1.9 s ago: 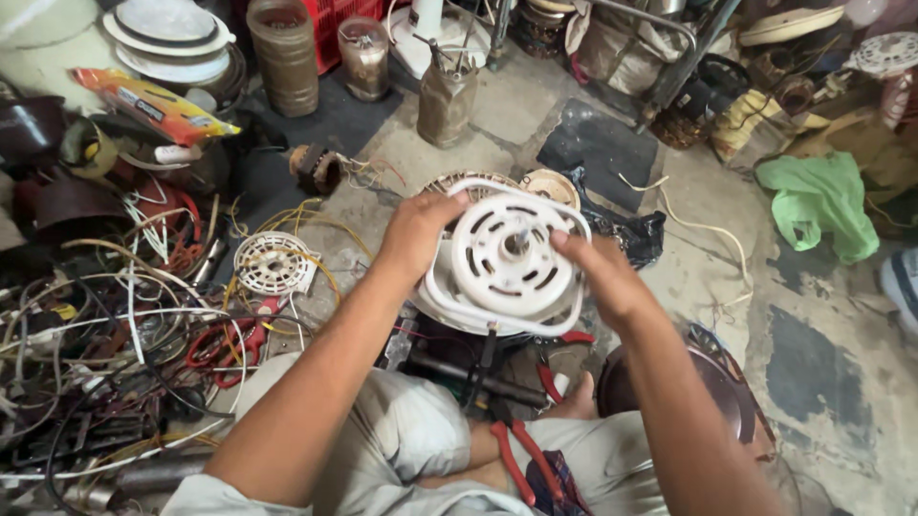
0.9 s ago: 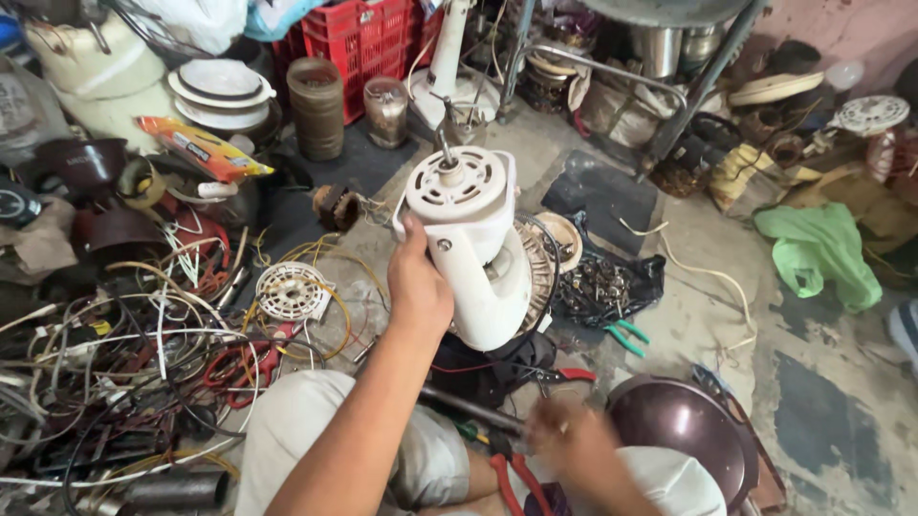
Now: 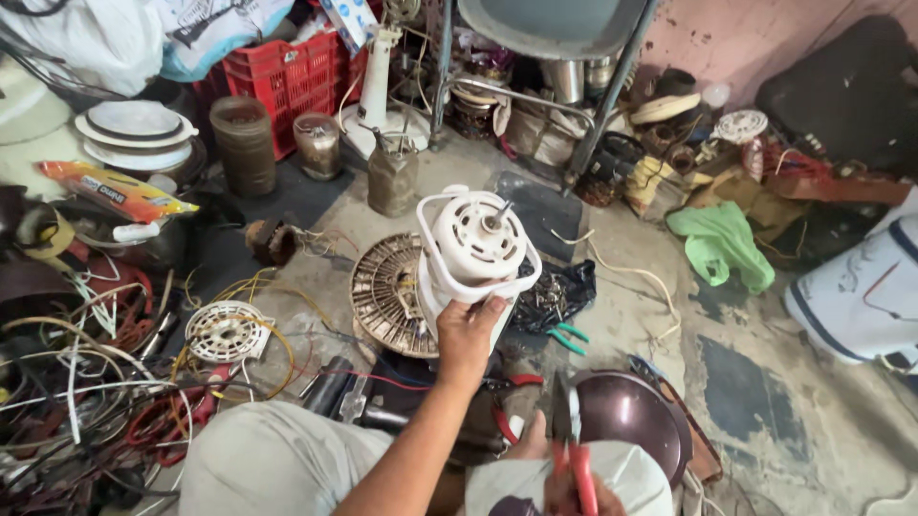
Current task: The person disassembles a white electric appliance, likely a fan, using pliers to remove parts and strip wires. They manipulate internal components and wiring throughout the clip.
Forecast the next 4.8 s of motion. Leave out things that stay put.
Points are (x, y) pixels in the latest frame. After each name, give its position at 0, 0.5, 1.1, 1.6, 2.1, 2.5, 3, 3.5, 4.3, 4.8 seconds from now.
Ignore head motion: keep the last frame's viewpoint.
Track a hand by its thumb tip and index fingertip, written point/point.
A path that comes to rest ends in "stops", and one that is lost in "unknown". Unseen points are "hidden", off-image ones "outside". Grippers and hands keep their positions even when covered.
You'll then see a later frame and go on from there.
white fan body with motor: (475, 262) (493, 273) (485, 274) stops
large red-handled pliers: (569, 447) (577, 391) (539, 408) (531, 394) (530, 386) (529, 382) (532, 385) (528, 388) stops
left hand: (503, 302)/(501, 281) (524, 316)/(530, 300) (519, 318)/(524, 303) (519, 320)/(523, 303) stops
right hand: (547, 479)/(551, 432) (584, 458)/(585, 384) (559, 471)/(550, 406) (550, 454)/(559, 388) (558, 457)/(564, 391) (561, 459)/(567, 387) (561, 461)/(567, 389) (553, 455)/(564, 387) (554, 464)/(571, 405) (554, 464)/(564, 396)

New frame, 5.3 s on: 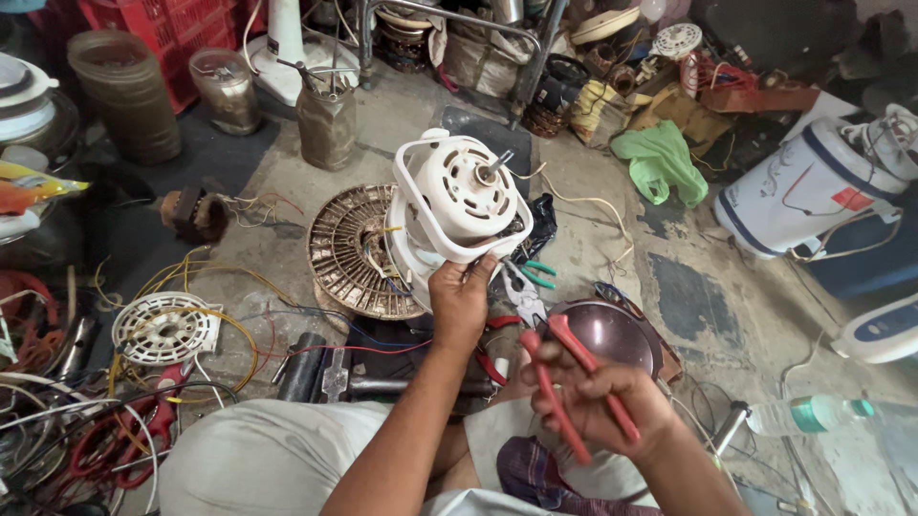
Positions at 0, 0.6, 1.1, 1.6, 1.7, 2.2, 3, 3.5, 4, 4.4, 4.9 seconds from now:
white fan body with motor: (458, 209) (461, 212) (462, 210) (461, 209) (460, 210) (461, 212) (465, 210) (461, 212) (464, 208) (470, 200) (478, 211)
large red-handled pliers: (554, 355) (548, 327) (544, 354) (542, 345) (543, 344) (548, 332) (551, 356) (545, 327) (543, 337) (555, 354) (483, 434)
left hand: (496, 257)/(494, 243) (499, 258)/(497, 242) (499, 256)/(499, 243) (500, 258)/(500, 240) (499, 259)/(502, 240) (499, 259)/(502, 242) (501, 261)/(503, 245) (499, 262)/(500, 246) (503, 260)/(505, 245) (506, 252)/(507, 237) (413, 255)/(392, 226)
right hand: (562, 396)/(532, 346) (554, 392)/(558, 323) (548, 408)/(525, 365) (543, 389)/(541, 355) (533, 379)/(532, 341) (541, 374)/(547, 342) (558, 412)/(551, 354) (550, 389)/(553, 320) (544, 395)/(539, 343) (567, 378)/(546, 352) (546, 369)/(548, 345)

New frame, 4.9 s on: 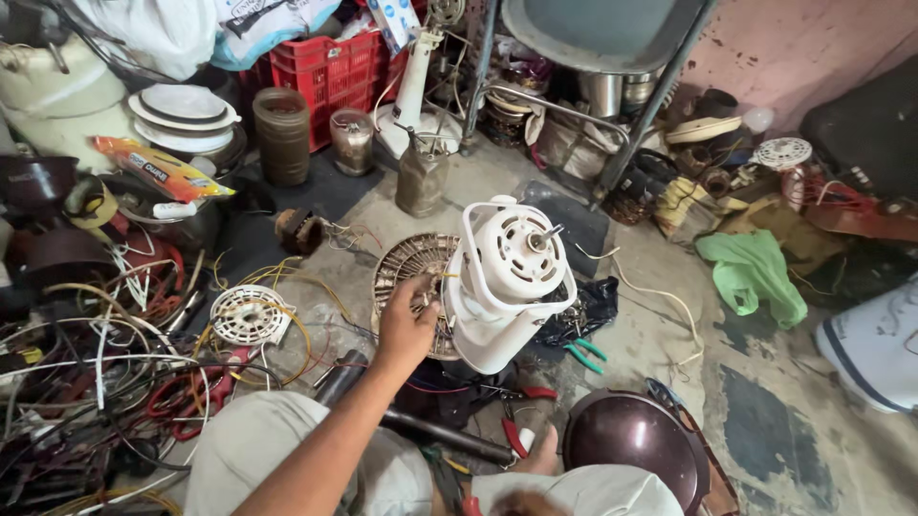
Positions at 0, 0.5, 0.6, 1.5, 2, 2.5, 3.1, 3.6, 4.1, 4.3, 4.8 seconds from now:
white fan body with motor: (505, 280) (491, 279) (488, 282) (556, 300) (540, 275) (537, 268) (542, 265) (522, 274) (469, 295) (453, 296) (451, 302)
left hand: (437, 305)/(426, 276) (438, 316)/(430, 274) (414, 313)/(409, 281) (493, 351)/(488, 304) (462, 335)/(461, 290) (446, 328)/(442, 289) (441, 323)/(438, 295) (437, 308)/(435, 290) (391, 275)/(390, 294) (378, 265)/(380, 285) (381, 262)/(383, 283)
right hand: (530, 446)/(541, 423) (535, 246)/(549, 233) (522, 244)/(549, 230) (661, 291)/(628, 281) (641, 283)/(616, 262) (646, 283)/(618, 260) (670, 281)/(637, 258) (648, 280)/(616, 259) (552, 319)/(530, 296) (531, 320)/(517, 309) (522, 325)/(507, 314)

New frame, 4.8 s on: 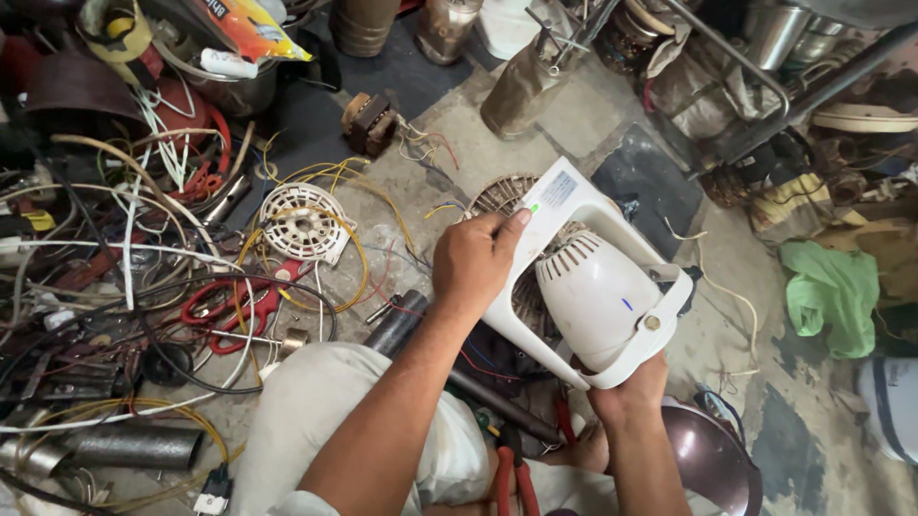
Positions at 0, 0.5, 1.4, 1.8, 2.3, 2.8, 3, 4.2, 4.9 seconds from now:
white fan body with motor: (581, 277) (594, 275) (641, 269) (648, 271) (633, 280) (656, 320) (637, 312) (614, 274) (625, 277)
left hand: (526, 213)/(510, 235) (528, 209)/(521, 224) (529, 220)/(525, 254) (543, 241)/(535, 257) (617, 352)/(593, 325) (630, 401)/(632, 381) (620, 386)/(619, 365) (610, 327)/(589, 294) (619, 333)/(608, 282)
right hand: (649, 322)/(626, 300) (670, 326)/(650, 303) (734, 325)/(728, 293) (774, 326)/(759, 288) (683, 313)/(658, 284) (689, 309)/(665, 277) (685, 312)/(661, 279) (646, 331)/(621, 314) (657, 342)/(633, 318)

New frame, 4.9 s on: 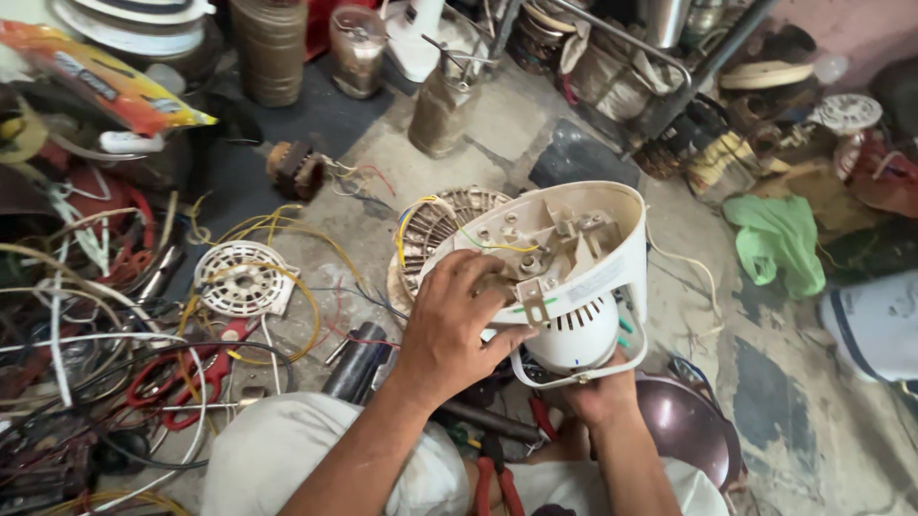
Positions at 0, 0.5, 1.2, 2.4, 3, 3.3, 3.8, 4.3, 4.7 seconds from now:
white fan body with motor: (548, 277) (600, 290) (577, 279) (565, 280) (557, 276) stops
left hand: (533, 335)/(509, 290) (583, 352)/(584, 291) (596, 469)/(594, 433) (579, 464)/(561, 429) (572, 449)/(575, 426) (586, 431)/(578, 418) (570, 437)/(569, 424) (566, 443)/(563, 431) (555, 443)/(557, 427)
right hand: (603, 331)/(578, 311) (653, 345)/(593, 328) (633, 334)/(587, 321) (626, 328)/(583, 315) (620, 324)/(577, 312) stops

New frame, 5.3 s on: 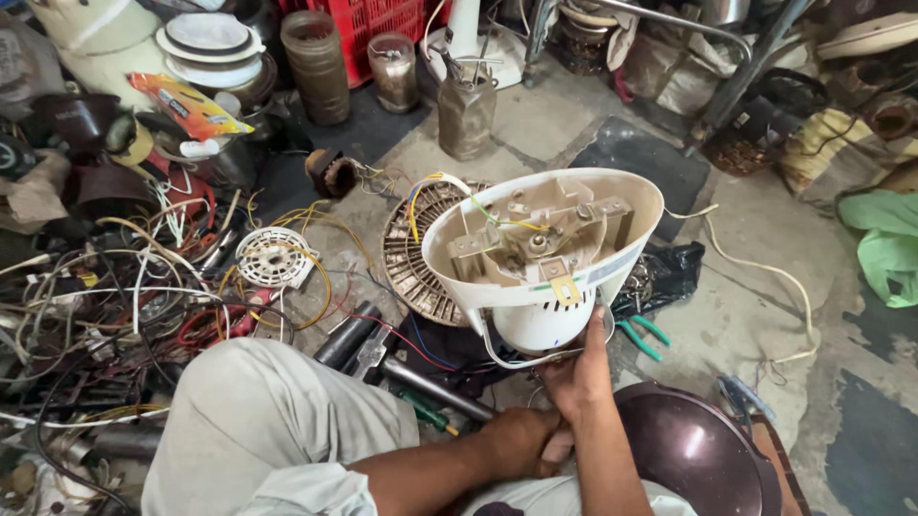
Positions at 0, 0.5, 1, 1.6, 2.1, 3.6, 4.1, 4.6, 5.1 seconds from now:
white fan body with motor: (542, 255) (543, 253) (535, 250) (504, 217) (499, 203) (500, 229) stops
left hand: (553, 474)/(557, 430) (551, 477)/(546, 451) (497, 464)/(490, 445) (471, 206)/(443, 160) (468, 182)/(434, 141) (464, 204)/(430, 178) (467, 206)/(438, 179) stops
right hand: (604, 313)/(564, 299) (605, 313)/(564, 301) (605, 311)/(569, 296) (575, 309)/(550, 296) (549, 319)/(539, 317) (566, 328)/(538, 351) (565, 334)/(543, 352) stops

